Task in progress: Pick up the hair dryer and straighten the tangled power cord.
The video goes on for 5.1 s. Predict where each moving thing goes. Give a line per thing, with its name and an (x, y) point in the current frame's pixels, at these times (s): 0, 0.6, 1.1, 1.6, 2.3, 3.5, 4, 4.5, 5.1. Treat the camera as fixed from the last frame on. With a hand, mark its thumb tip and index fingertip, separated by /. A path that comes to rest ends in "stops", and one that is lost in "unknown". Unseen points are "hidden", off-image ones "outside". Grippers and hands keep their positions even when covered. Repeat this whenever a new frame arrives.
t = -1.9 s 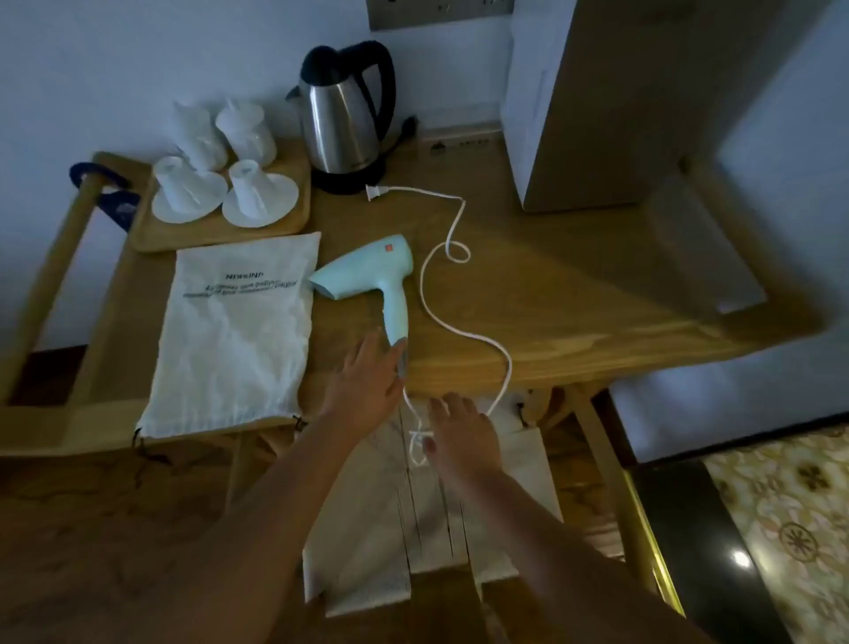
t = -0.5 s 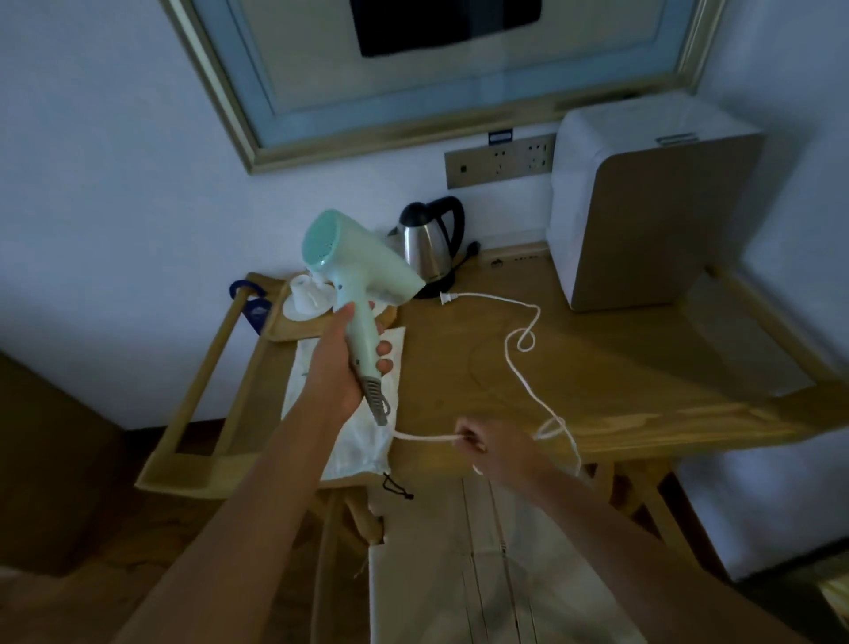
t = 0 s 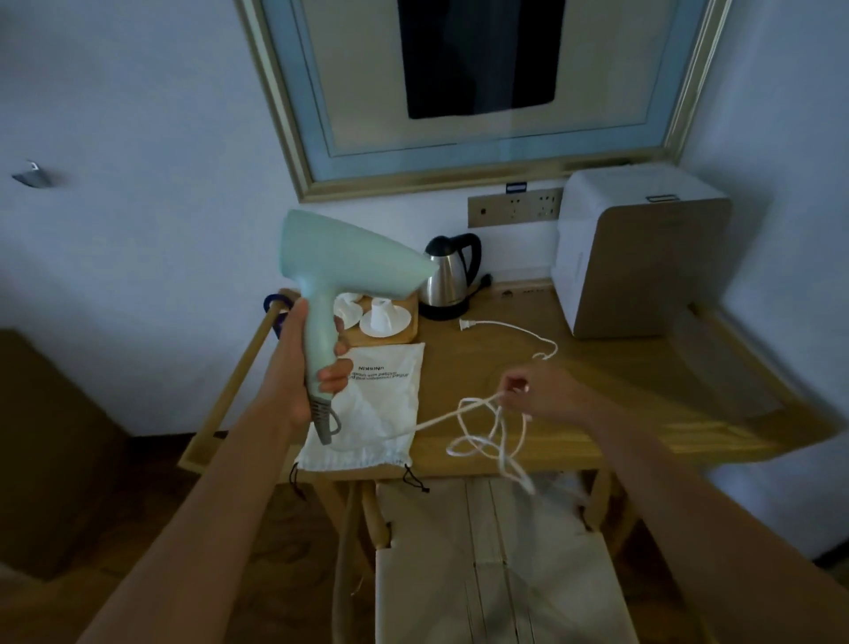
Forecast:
mint green hair dryer with white cord: (336, 263) (337, 315) (454, 401) (424, 396) (456, 390) (402, 368) (497, 477) (440, 436) (421, 383)
left hand: (307, 300)/(339, 325) (318, 349)/(348, 377) (424, 434)/(448, 470) (435, 460)/(431, 466) (417, 446)/(438, 458) (367, 391)/(395, 421) (440, 461)/(431, 487) (432, 443)/(412, 465) (400, 399)/(410, 433)
right hand: (495, 398)/(501, 405) (588, 357)/(579, 347) (545, 327)/(536, 331) (557, 365)/(563, 364) (490, 467)/(501, 459) (467, 471)/(466, 501) (496, 425)/(488, 429) (451, 432)/(468, 446) (473, 447)/(472, 435)

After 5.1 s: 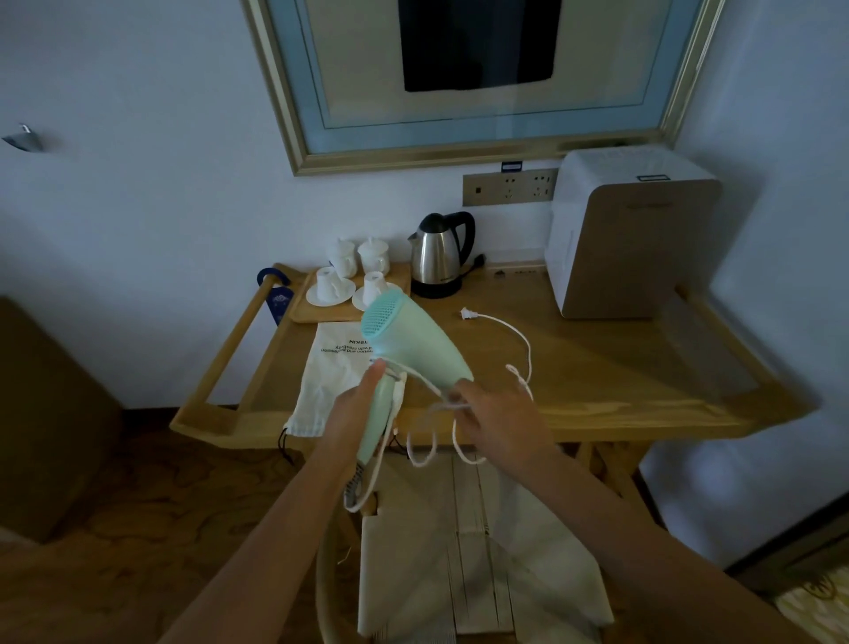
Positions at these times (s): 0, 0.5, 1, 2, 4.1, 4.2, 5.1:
mint green hair dryer with white cord: (405, 345) (387, 339) (395, 354) (366, 302) hidden (369, 317) (357, 259)
left hand: (382, 357)/(392, 393) (369, 355)/(378, 394) (374, 372)/(385, 412) (343, 323)/(357, 353) unknown
right hand: (452, 405)/(451, 395) (449, 412)/(454, 427) (458, 407)/(492, 430) (501, 466)/(488, 438) (532, 332)/(528, 319) (508, 374)/(499, 371) (482, 447)/(482, 465)

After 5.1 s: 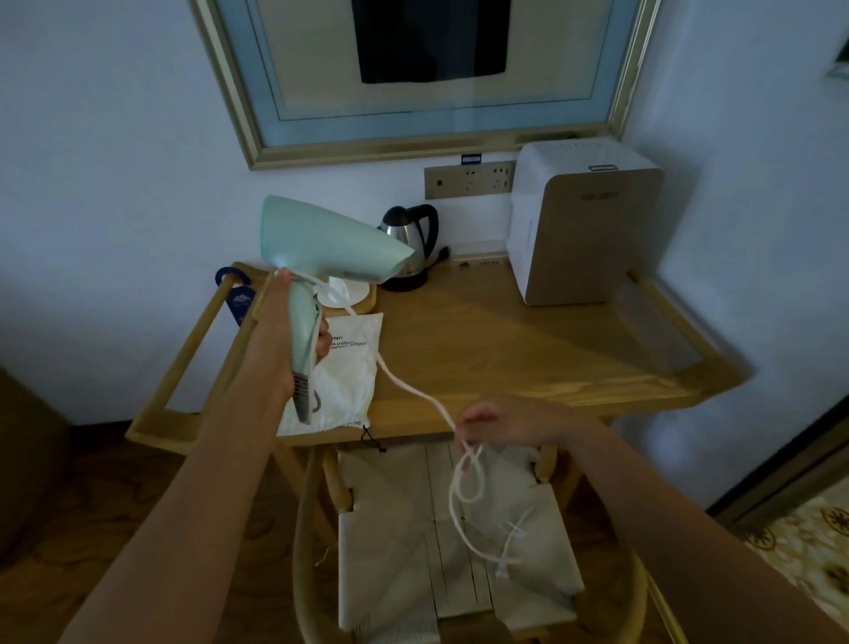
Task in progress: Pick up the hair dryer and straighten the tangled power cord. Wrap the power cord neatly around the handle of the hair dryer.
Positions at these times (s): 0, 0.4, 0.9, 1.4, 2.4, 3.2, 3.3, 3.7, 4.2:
mint green hair dryer with white cord: (318, 248) (275, 270) (263, 262) (236, 296) (290, 214) (405, 233) (409, 244) (415, 277) (393, 251)
left hand: (286, 271)/(307, 303) (251, 289)/(275, 320) (240, 281)/(262, 307) (217, 309)/(244, 320) (258, 236)/(295, 272) (362, 243)/(380, 289) (368, 253)/(387, 298) (390, 293)/(392, 339) (348, 273)/(380, 317)
right hand: (452, 428)/(452, 445) (463, 430)/(473, 456) (516, 397)/(506, 407) (558, 389)/(559, 387) (597, 173)/(579, 146) (395, 350)/(374, 367) (406, 345)/(400, 342) (450, 309)/(424, 327) (466, 419)/(455, 443)

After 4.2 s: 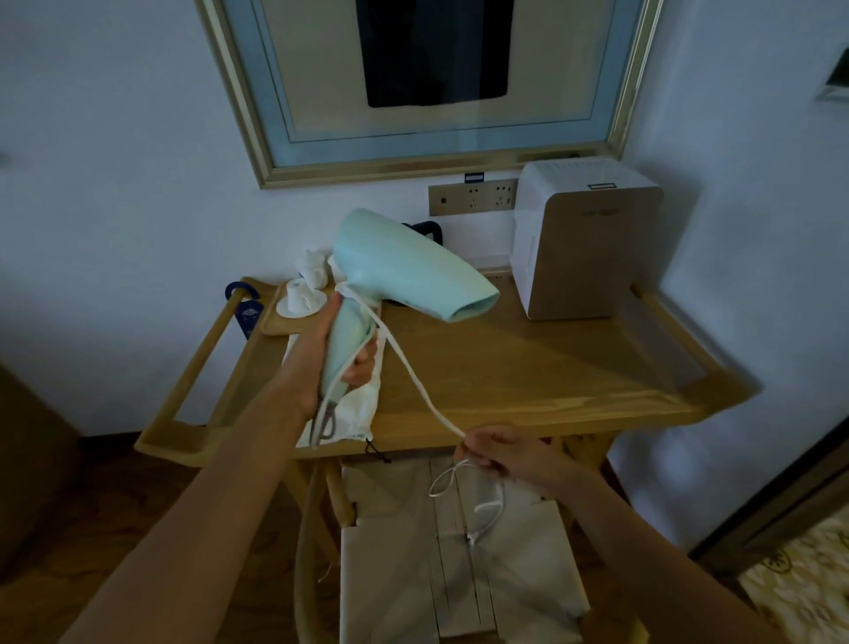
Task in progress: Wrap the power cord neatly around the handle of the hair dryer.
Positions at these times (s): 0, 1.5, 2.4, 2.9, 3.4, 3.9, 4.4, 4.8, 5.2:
mint green hair dryer with white cord: (394, 270) (413, 341) (444, 457) (404, 378) (398, 343) (468, 481) (404, 382) (390, 364) (401, 346)
left hand: (350, 290)/(380, 332) (379, 367)/(390, 402) (429, 457)/(390, 470) (379, 396)/(377, 434) (351, 360)/(374, 403) (398, 503)/(405, 479) (385, 427)/(368, 429) (380, 405)/(360, 412) (371, 365)/(383, 398)
right hand: (465, 433)/(454, 456) (438, 435)/(424, 450) (401, 381)/(431, 394) (420, 426)/(414, 433) (443, 464)/(441, 493) (435, 389)/(435, 392) (410, 409)/(399, 420) (418, 410)/(425, 421) (403, 426)/(392, 449)

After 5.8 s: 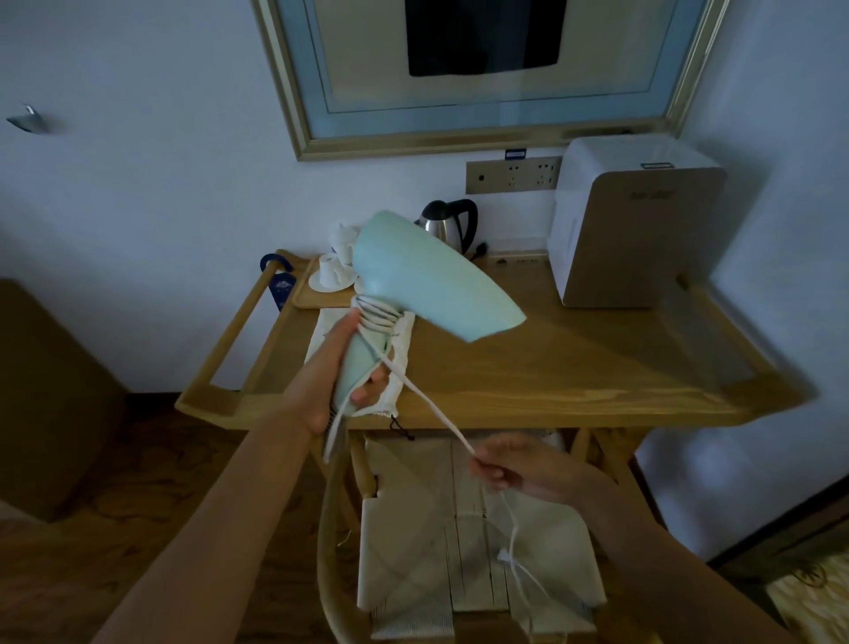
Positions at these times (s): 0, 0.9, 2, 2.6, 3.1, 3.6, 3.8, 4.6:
mint green hair dryer with white cord: (415, 279) (452, 411) (420, 268) (490, 532) (432, 375) (442, 330) (435, 298) (487, 440)
left hand: (365, 306)/(392, 350) (426, 445)/(394, 431) (382, 287)/(404, 322) (461, 524)/(428, 517) (418, 391)/(399, 425) (411, 350)/(425, 379) (390, 321)/(412, 352) (452, 465)/(430, 445)
right hand: (468, 444)/(472, 472) (441, 339)/(445, 354) (467, 416)/(460, 440) (482, 390)/(481, 399) (446, 393)/(447, 403) (445, 404)/(447, 419) (456, 413)/(443, 445) (446, 358)/(452, 358)

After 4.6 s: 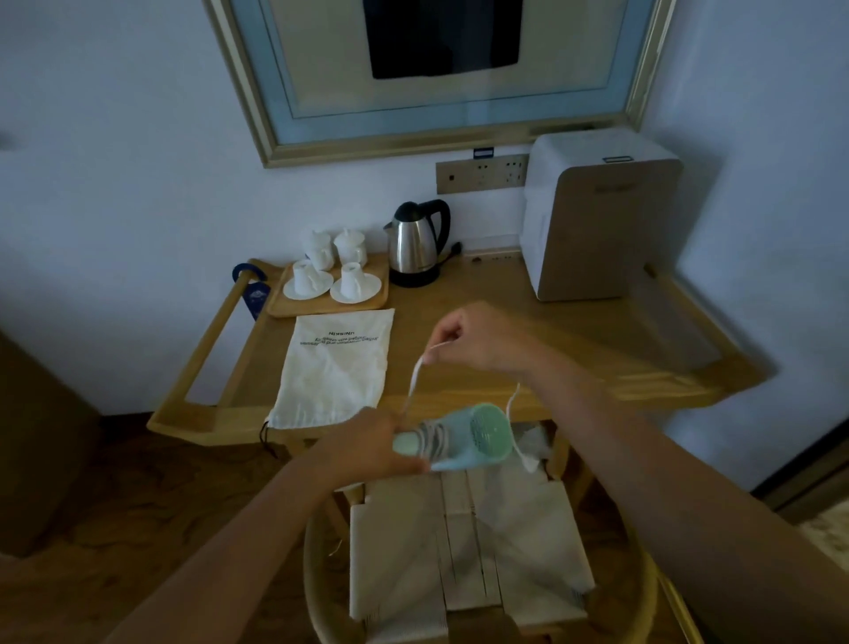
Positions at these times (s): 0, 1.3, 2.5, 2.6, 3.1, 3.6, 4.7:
mint green hair dryer with white cord: (464, 438) (396, 313) (401, 350) (385, 333) (381, 307) (373, 321) (373, 309)
left hand: (431, 466)/(408, 447) (343, 341)/(371, 378) (367, 361)/(378, 406) (354, 344)/(374, 381) (343, 325)/(372, 366) (339, 332)/(366, 366) (331, 328)/(359, 361)
right hand: (417, 359)/(424, 359) (444, 425)/(449, 447) (422, 457)/(406, 458) (418, 454)/(402, 427) (411, 410)/(421, 367) (434, 411)/(436, 380) (482, 375)/(494, 381)

